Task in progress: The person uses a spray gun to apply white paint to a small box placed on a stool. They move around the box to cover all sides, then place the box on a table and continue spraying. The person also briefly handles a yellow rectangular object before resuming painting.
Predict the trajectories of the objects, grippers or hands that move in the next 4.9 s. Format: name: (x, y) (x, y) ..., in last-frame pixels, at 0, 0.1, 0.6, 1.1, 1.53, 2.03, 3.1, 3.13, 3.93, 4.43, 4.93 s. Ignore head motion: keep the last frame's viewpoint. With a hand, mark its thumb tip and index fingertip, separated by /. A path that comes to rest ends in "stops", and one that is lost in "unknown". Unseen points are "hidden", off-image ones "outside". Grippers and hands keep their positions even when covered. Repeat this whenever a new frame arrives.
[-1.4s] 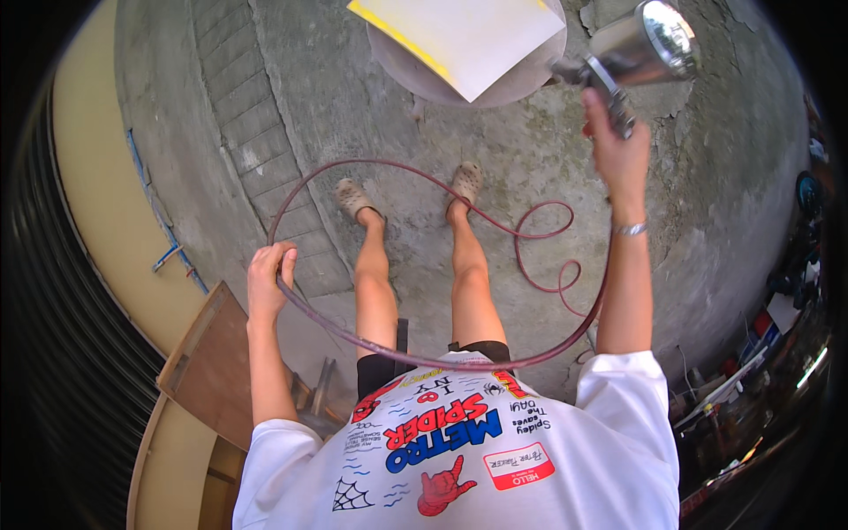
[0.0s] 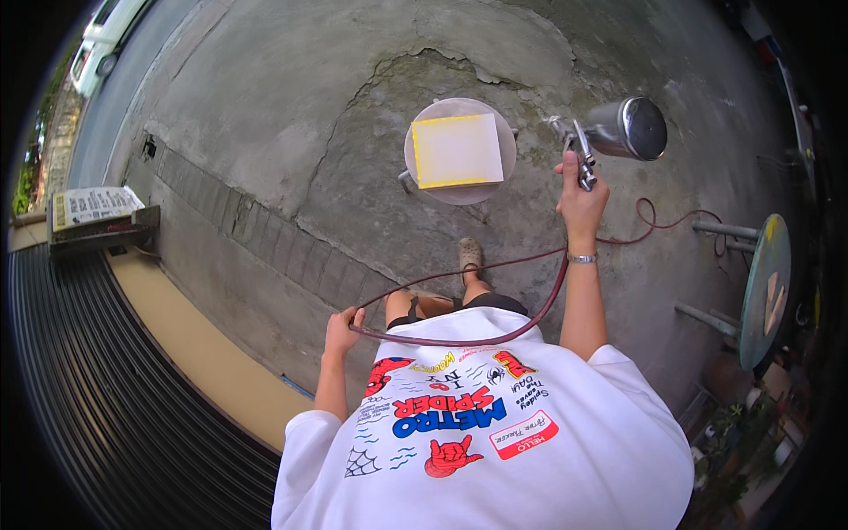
metal spray gun with paint cup: (606, 135) (601, 151) (527, 223) (564, 237) (525, 214) (462, 213) (551, 205) (556, 207) (451, 220) (471, 197) (568, 202)
red air hose: (444, 343) (434, 334) (326, 316) (351, 294) (343, 283) (319, 283) (357, 270) (357, 270) (316, 277) (319, 282) (360, 269)
left hand: (364, 309)/(357, 319) (355, 295)/(348, 304) (269, 248)/(260, 254) (319, 228)/(315, 224) (325, 212)/(322, 210) (317, 203)/(314, 203) (336, 214)/(332, 209) (336, 215)/(332, 209) (321, 202)/(318, 201) (322, 201)/(318, 201) (338, 207)/(334, 202)
right hand: (572, 159)/(569, 173) (565, 166)/(566, 178) (482, 218)/(478, 230) (531, 233)/(529, 247) (498, 216)/(498, 230) (430, 222)/(437, 235) (522, 207)/(526, 220) (528, 206)/(532, 220) (420, 226)/(426, 235) (440, 207)/(443, 222) (538, 199)/(537, 217)

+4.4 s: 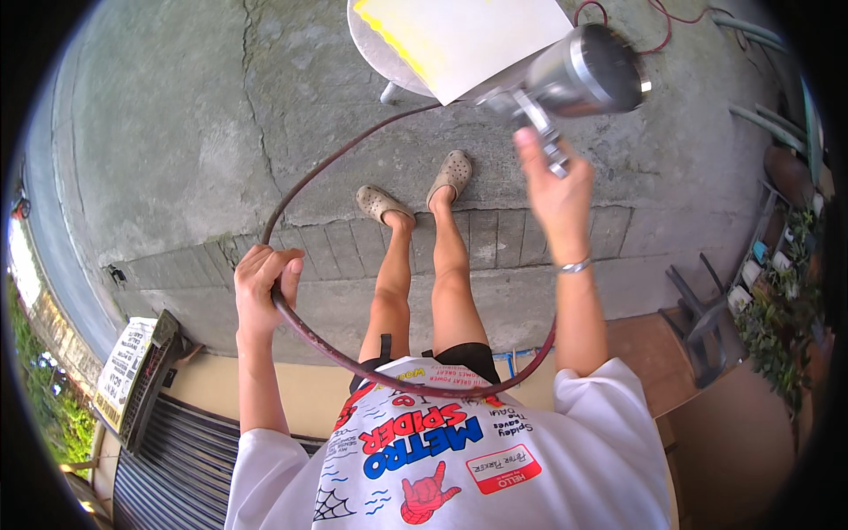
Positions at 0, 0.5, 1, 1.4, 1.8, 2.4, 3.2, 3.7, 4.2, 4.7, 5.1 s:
metal spray gun with paint cup: (562, 90) (703, 63) (566, 97) (486, 169) (582, 105) (699, 89) (495, 167) (657, 69) (677, 313) (744, 343) (812, 347)
red air hose: (404, 386) (446, 321) (387, 365) (365, 372) (395, 346) (421, 304) (365, 376) (400, 317) (410, 139) (537, 275) (649, 271)
left hand: (302, 255)/(296, 256) (334, 244)/(321, 243) (301, 235)/(292, 235) (292, 232)/(286, 232) (313, 232)/(301, 228) (332, 223)/(314, 216) (300, 221)/(293, 224) (315, 234)/(305, 236) (334, 257)/(332, 251) (474, 182)/(438, 179) (554, 204)/(515, 209)
right hand: (518, 134)/(526, 152) (657, 60)/(654, 85) (522, 136)/(530, 155) (450, 223)/(464, 208) (539, 140)/(543, 151) (644, 75)/(634, 87) (455, 220)/(466, 216) (626, 62)/(625, 85) (651, 303)/(633, 294) (737, 326)/(715, 315) (814, 330)/(808, 311)

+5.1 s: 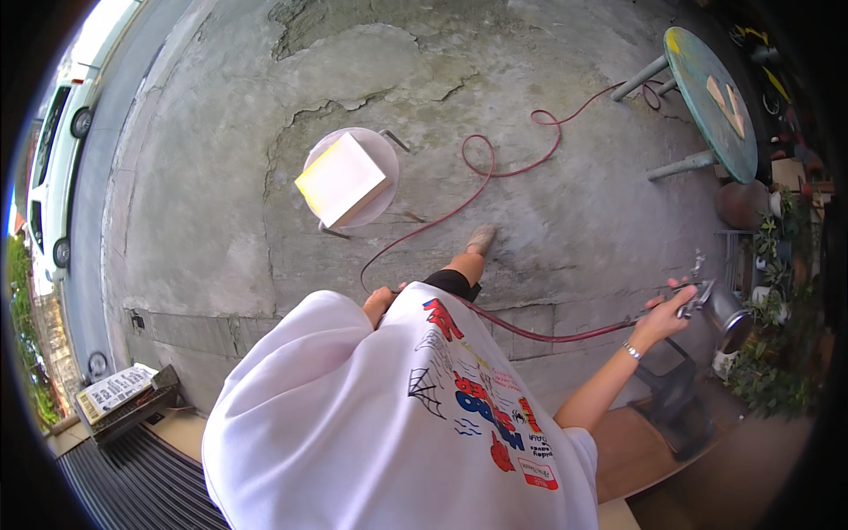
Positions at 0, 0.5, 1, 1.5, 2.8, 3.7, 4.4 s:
metal spray gun with paint cup: (713, 305) (748, 146) (681, 31) outside outside (196, 69) (211, 186)
red air hose: (517, 331) (602, 247) (597, 156) (589, 84) outside (313, 11) (300, 61)
left hand: (406, 283)/(390, 293) (523, 172)/(500, 190) (509, 130)/(493, 154) (524, 101)/(520, 127) (423, 9)/(439, 17) (385, 15)/(392, 14) (363, 51)/(367, 53)
right hand: (694, 284)/(683, 276) (724, 142)/(716, 154) (667, 32)/(663, 43) outside outside (217, 61)/(226, 60) (228, 172)/(232, 166)

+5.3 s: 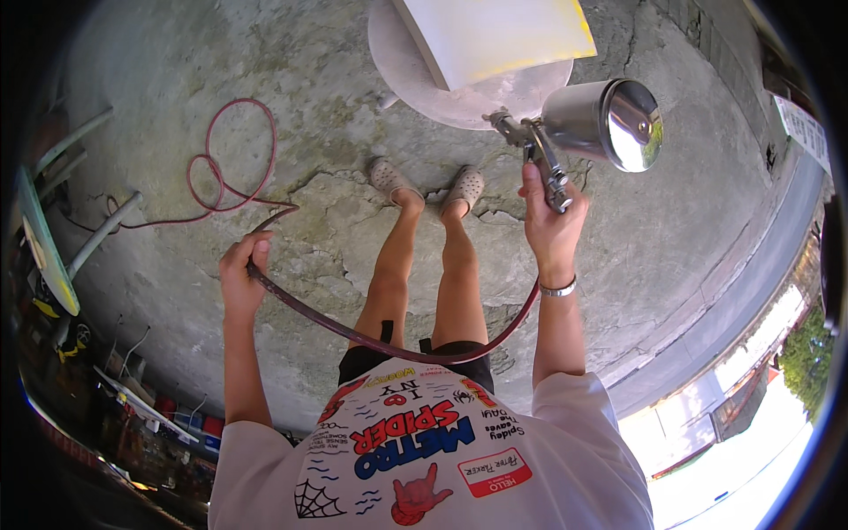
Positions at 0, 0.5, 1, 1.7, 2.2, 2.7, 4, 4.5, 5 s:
metal spray gun with paint cup: (578, 130) (562, 118) (664, 99) (662, 100) (587, 104) (553, 100) (644, 84) (554, 86) (640, 71)
red air hose: (391, 350) (386, 369) (446, 327) (445, 348) (405, 373) (398, 383) (437, 349) (397, 376) (430, 338)
left hand: (263, 239)/(266, 235) (257, 241)/(263, 239) (307, 231)/(308, 227) (305, 238)/(306, 234) (270, 250)/(273, 245) (268, 249)/(270, 244) (297, 235)/(300, 229) (268, 242)/(272, 237) (296, 245)/(298, 237)
right hand: (522, 166)/(529, 176) (498, 164)/(518, 171) (620, 113)/(616, 126) (618, 120)/(608, 139) (532, 144)/(537, 154) (497, 157)/(513, 168) (599, 110)/(594, 130) (500, 142)/(510, 149) (596, 96)/(596, 120)

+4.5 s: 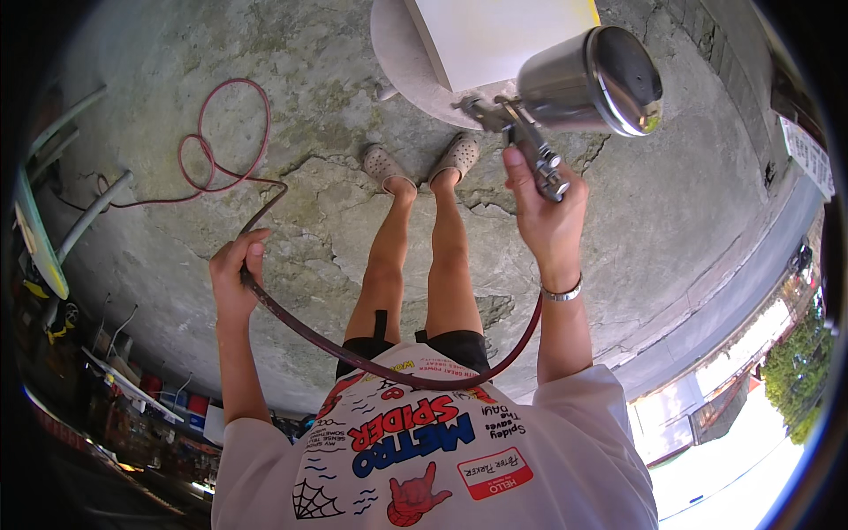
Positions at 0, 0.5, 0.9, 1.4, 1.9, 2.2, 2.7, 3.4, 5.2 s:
metal spray gun with paint cup: (563, 99) (652, 90) (716, 159) (611, 147) (534, 155) (579, 141) (678, 128) (592, 128) (652, 243)
red air hose: (384, 374) (417, 338) (436, 288) (380, 345) (362, 368) (377, 370) (432, 325) (393, 373) (404, 351)
left hand: (258, 238)/(262, 232) (287, 242)/(289, 233) (296, 239)/(296, 229) (269, 237)/(270, 230) (258, 241)/(261, 236) (274, 244)/(276, 238) (312, 240)/(310, 231) (279, 234)/(281, 229) (315, 276)/(309, 274)
right hand: (501, 153)/(510, 159) (604, 111)/(600, 133) (685, 134)/(664, 137) (557, 160)/(554, 166) (468, 200)/(484, 192) (514, 179)/(522, 182) (636, 126)/(625, 136) (526, 165)/(532, 167) (589, 255)/(578, 243)

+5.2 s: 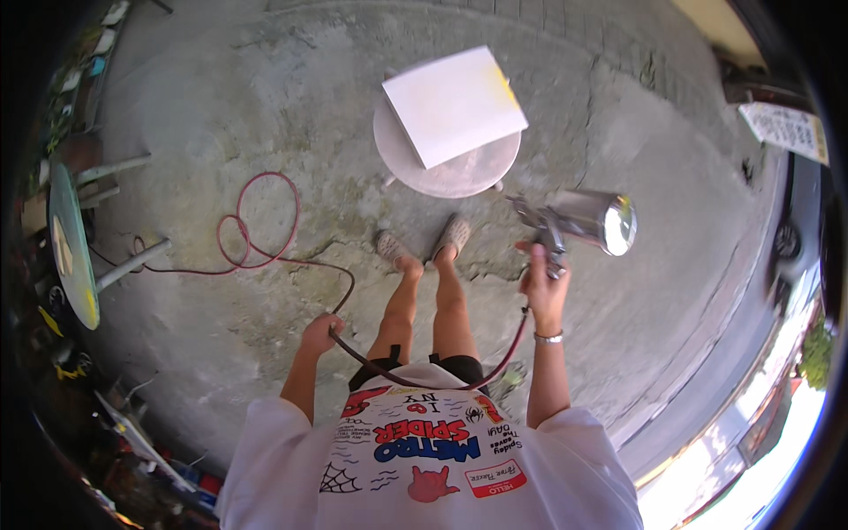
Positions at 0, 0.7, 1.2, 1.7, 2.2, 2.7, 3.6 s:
metal spray gun with paint cup: (576, 223) (773, 271) (790, 215) (798, 158) hidden hidden hidden
red air hose: (417, 384) (519, 299) (586, 299) (626, 264) (631, 205) (660, 160) (684, 145)
left hand: (341, 318)/(336, 318) (361, 297)/(357, 296) (489, 335)/(488, 335) (521, 245)/(510, 253) (528, 266)/(522, 279) (619, 257)/(614, 259) (628, 225)/(617, 227)
right hand: (530, 242)/(525, 241) (748, 269)/(728, 262) (765, 223)/(744, 226) (780, 171)/(764, 173) (755, 52)/(736, 59) (747, 26)/(730, 28) (737, 33)/(723, 36)

